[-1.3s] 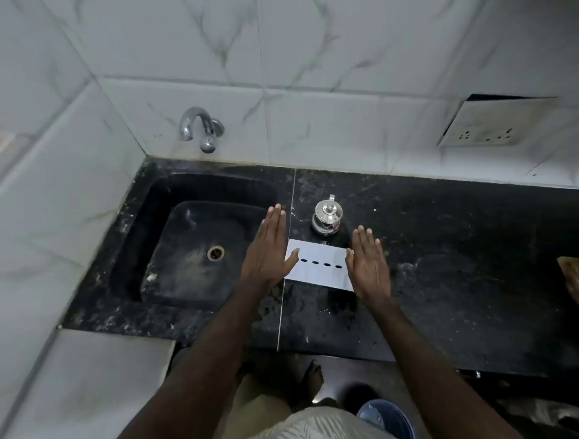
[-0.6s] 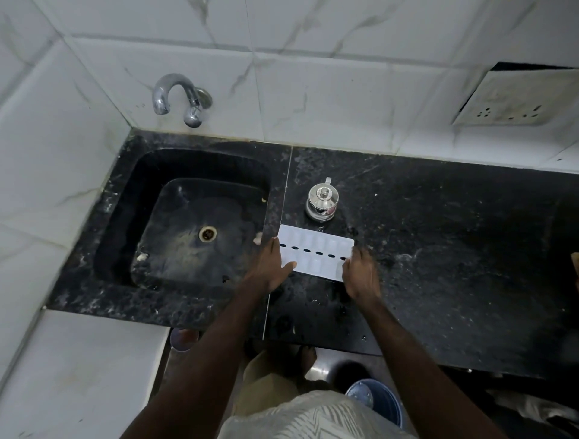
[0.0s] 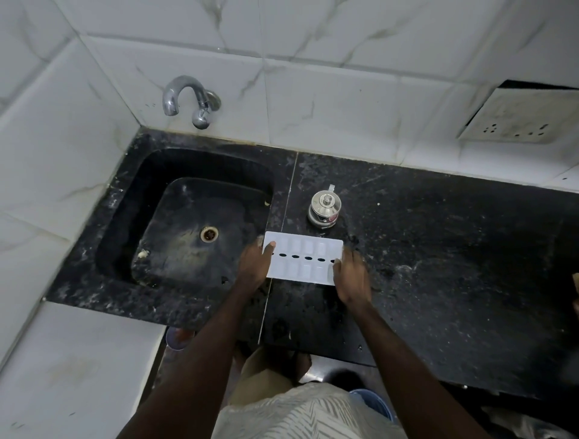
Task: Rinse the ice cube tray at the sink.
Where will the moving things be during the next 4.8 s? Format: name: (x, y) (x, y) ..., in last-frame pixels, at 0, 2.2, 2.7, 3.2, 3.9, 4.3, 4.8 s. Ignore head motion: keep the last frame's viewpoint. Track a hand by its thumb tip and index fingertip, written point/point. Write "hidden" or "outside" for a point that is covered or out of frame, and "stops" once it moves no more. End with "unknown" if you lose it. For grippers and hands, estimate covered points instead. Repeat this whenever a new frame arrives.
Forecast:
white ice cube tray: (302, 258) (215, 188) (220, 181) (220, 188) (224, 191) (219, 186) (214, 186)
chrome tap knob: (201, 119) hidden (202, 122) (188, 114) stops
left hand: (272, 241)/(269, 248) (179, 176)/(187, 183) (186, 171)/(193, 175) (185, 180)/(193, 185) (186, 179)/(195, 186) (180, 175)/(188, 180) (173, 180)/(184, 187)

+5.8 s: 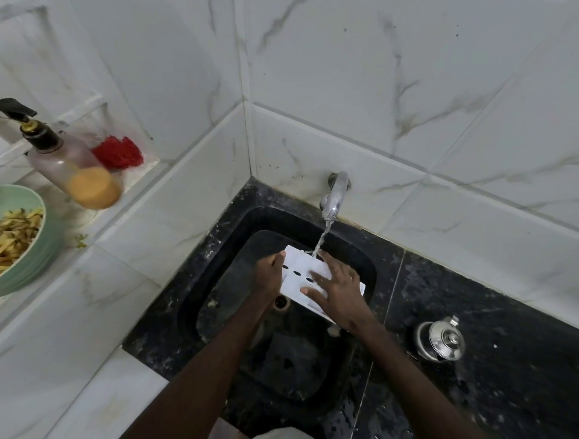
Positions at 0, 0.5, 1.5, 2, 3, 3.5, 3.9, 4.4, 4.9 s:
white ice cube tray: (318, 282) (310, 277) (301, 278) (301, 278) (295, 295) (300, 314) (305, 334) (298, 324) (304, 314)
left hand: (281, 254)/(286, 267) (269, 254)/(275, 266) (257, 260)/(263, 272) (260, 257)/(265, 266) (256, 284)/(257, 287) (275, 294)/(280, 310) (302, 306)/(296, 325) (290, 313)/(292, 307) (299, 306)/(290, 286)
right hand: (307, 286)/(310, 274) (319, 278)/(323, 267) (316, 273)/(325, 267) (309, 279)/(317, 275) (330, 282)/(329, 286) (334, 295)/(328, 278) (316, 281)/(306, 276) (312, 283)/(311, 276) (303, 282)/(302, 274)

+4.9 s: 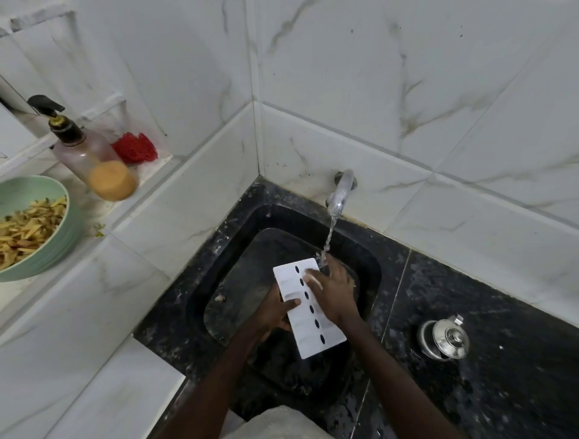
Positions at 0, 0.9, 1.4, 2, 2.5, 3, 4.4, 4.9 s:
white ice cube tray: (309, 308) (313, 298) (314, 298) (306, 291) (305, 288) (301, 286) (304, 275) (287, 276)
left hand: (305, 300)/(296, 281) (307, 290)/(299, 269) (309, 290)/(302, 270) (303, 288)/(296, 269) (302, 285)/(293, 267) (302, 282)/(290, 267) (305, 281)/(290, 265) (295, 279)/(278, 267)
right hand: (309, 277)/(308, 270) (303, 269)/(306, 259) (308, 264)/(310, 247) (316, 271)/(317, 265) (303, 272)/(303, 265) (320, 276)/(315, 271) (322, 274)/(320, 272) (317, 280)/(315, 274)

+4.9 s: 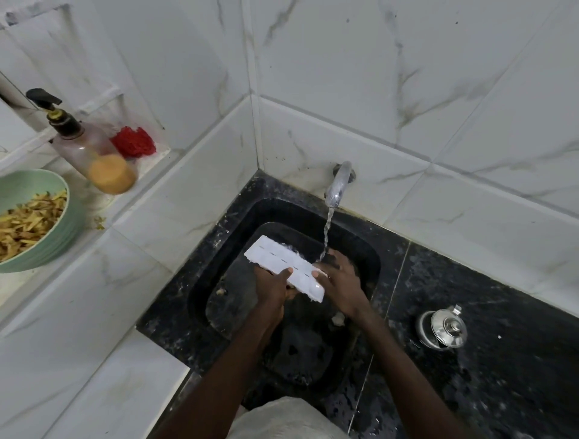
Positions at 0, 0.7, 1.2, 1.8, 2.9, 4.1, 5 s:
white ice cube tray: (287, 268) (292, 258) (286, 256) (284, 253) (283, 258) (324, 282) (307, 260)
left hand: (294, 271)/(277, 260) (290, 270)/(273, 257) (286, 268)/(270, 253) (282, 266)/(267, 251) (276, 265)/(263, 253) (315, 270)/(312, 257) (301, 258)/(295, 243)
right hand: (316, 272)/(314, 266) (311, 270)/(313, 262) (312, 267)/(311, 262) (316, 273)/(315, 268) (315, 272)/(322, 255) (311, 258)/(312, 234) (306, 278)/(307, 250)

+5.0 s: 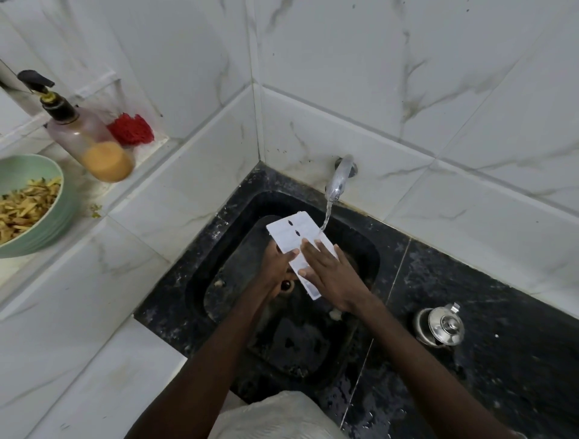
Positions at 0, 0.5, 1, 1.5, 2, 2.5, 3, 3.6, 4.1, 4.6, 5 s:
white ice cube tray: (305, 253) (275, 245) (278, 238) (293, 286) (305, 279) (304, 278) (297, 268) (308, 269) (316, 270) (305, 265) (301, 266)
left hand: (299, 252)/(293, 236) (271, 248)/(252, 238) (284, 263)/(277, 238) (255, 247)/(275, 265) (293, 261)/(294, 253) (296, 258)/(290, 248) (285, 253)/(282, 242) (296, 250)/(295, 241) (303, 255)/(299, 242) (296, 252)/(289, 239) (293, 252)/(286, 239)
right hand: (303, 271)/(305, 243) (302, 285)/(301, 259) (302, 273)/(295, 266) (319, 261)/(316, 253) (313, 250)/(311, 243) (311, 249)/(302, 241) (307, 252)/(306, 235) (315, 254)/(308, 249) (320, 251)/(315, 245) (316, 261)/(309, 258) (316, 263)/(311, 258)

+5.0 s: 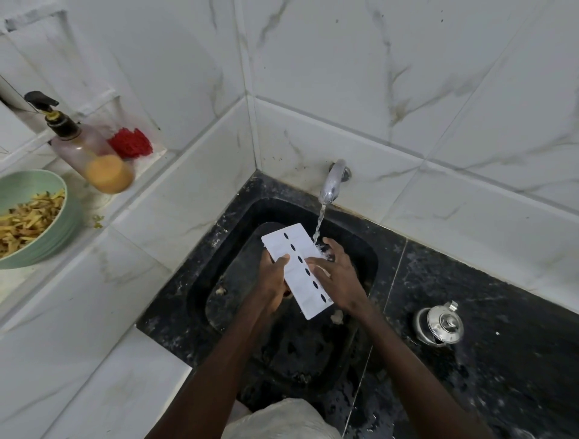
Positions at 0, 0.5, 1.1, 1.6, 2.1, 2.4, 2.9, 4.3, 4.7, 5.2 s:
white ice cube tray: (299, 270) (298, 267) (289, 265) (284, 261) (291, 270) (312, 280) (304, 286) (304, 270) (294, 269) (289, 267)
left hand: (290, 257)/(284, 244) (290, 258)/(283, 245) (278, 258)/(270, 247) (270, 254)/(261, 246) (280, 260)/(278, 253) (295, 264)/(297, 257) (282, 258)/(291, 266) (291, 259)/(290, 260) (284, 260)/(281, 260) (279, 255)/(264, 253)
right hand: (314, 266)/(309, 261) (314, 268)/(315, 265) (313, 271)/(311, 270) (304, 283)/(305, 274) (308, 269)/(313, 246) (297, 255)/(303, 236) (303, 298)/(293, 278) (304, 254)/(302, 245) (316, 269)/(312, 255) (320, 274)/(315, 262)

